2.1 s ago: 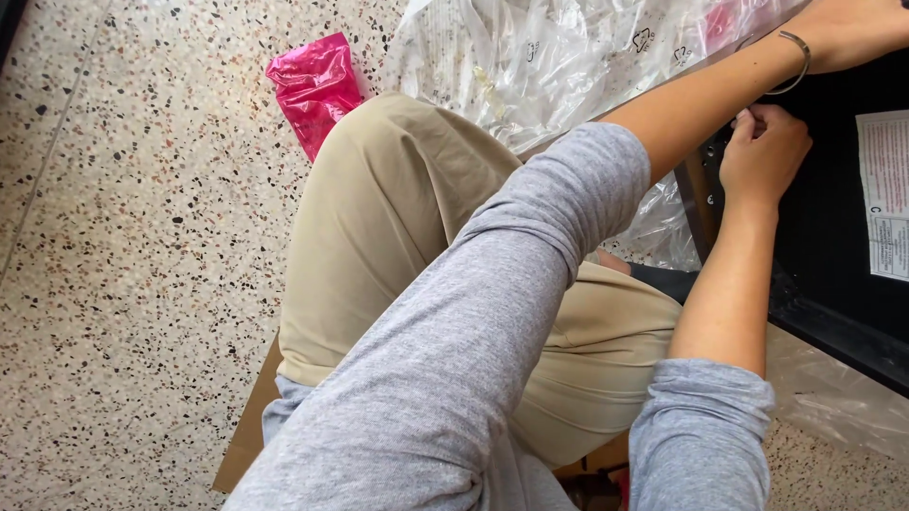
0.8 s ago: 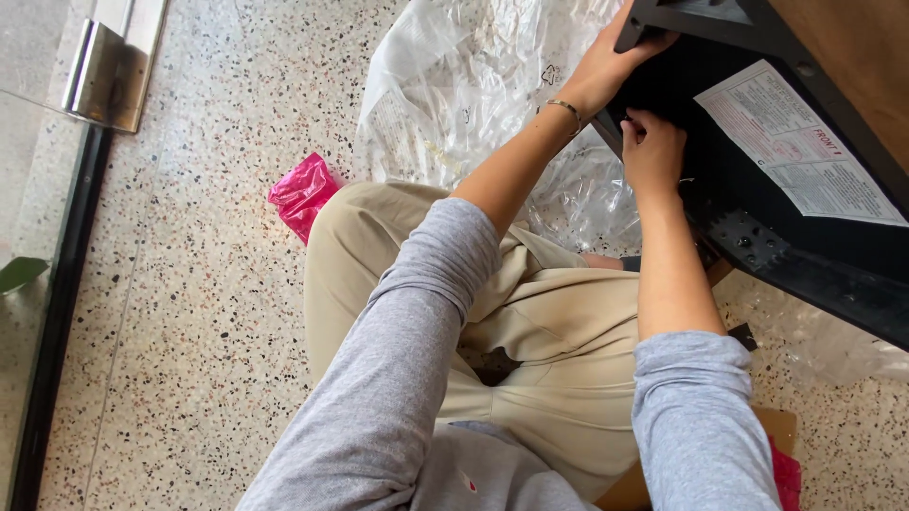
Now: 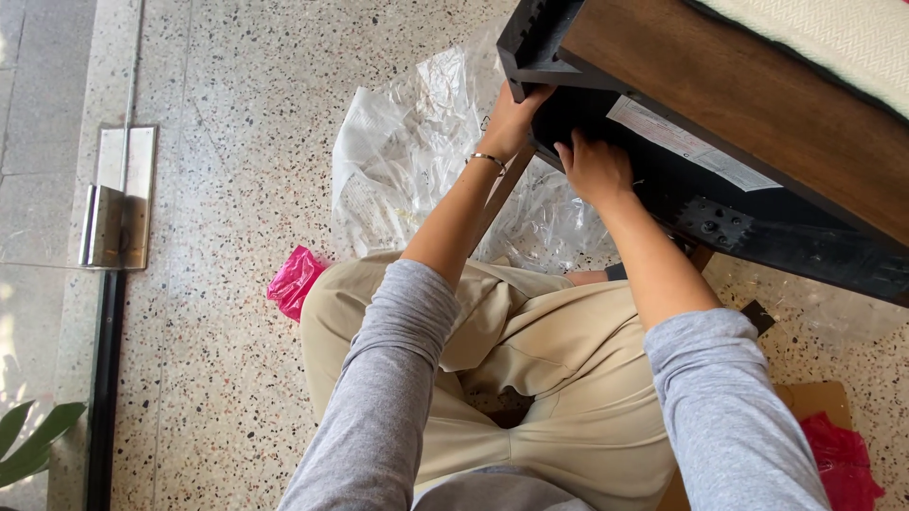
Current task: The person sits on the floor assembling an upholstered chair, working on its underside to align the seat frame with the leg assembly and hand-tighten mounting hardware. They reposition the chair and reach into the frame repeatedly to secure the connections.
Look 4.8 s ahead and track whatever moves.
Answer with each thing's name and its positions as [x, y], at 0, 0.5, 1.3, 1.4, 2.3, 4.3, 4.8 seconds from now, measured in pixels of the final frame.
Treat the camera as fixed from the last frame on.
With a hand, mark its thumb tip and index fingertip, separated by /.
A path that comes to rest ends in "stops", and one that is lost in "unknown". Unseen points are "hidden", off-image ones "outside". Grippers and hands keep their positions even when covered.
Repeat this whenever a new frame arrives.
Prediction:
upholstered wooden chair with black underside: [724, 121] [731, 129] [736, 145] [741, 147] [741, 149] [660, 96] [707, 82]
left hand: [550, 87]/[550, 78] [551, 98]/[552, 94] [557, 38]/outside [551, 59]/outside [537, 63]/outside [484, 60]/[482, 50] [673, 198]/[658, 182]
right hand: [558, 144]/[573, 140] [559, 149]/[574, 157] [557, 159]/[564, 158] [556, 156]/[565, 159] [560, 154]/[568, 161] outside outside

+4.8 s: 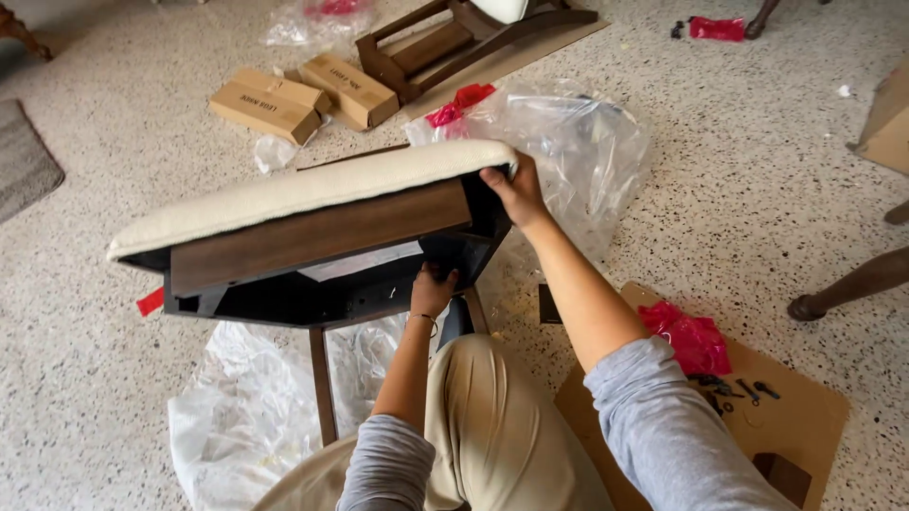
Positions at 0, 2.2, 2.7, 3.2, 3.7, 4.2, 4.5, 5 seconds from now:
upholstered wooden chair with black underside: [334, 244] hidden hidden [359, 242] [368, 248] [365, 250] stops
left hand: [450, 271]/[436, 268] [456, 278]/[446, 285] [457, 286]/[450, 282] [430, 263]/[390, 227] [392, 236]/[380, 183] [400, 238]/[382, 180] [403, 240]/[385, 183] [401, 242]/[382, 188]

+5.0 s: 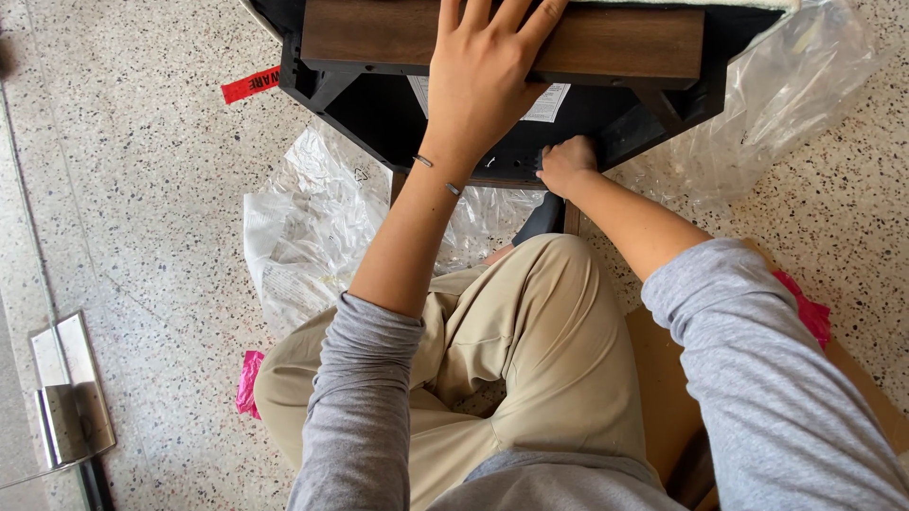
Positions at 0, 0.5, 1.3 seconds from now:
upholstered wooden chair with black underside: [501, 78] [495, 72] [527, 67]
left hand: [540, 73]/outside [367, 100]/[283, 69] [366, 116]/[353, 111]
right hand: [544, 171]/[559, 160] [499, 145]/[512, 141] [407, 144]/[423, 151]

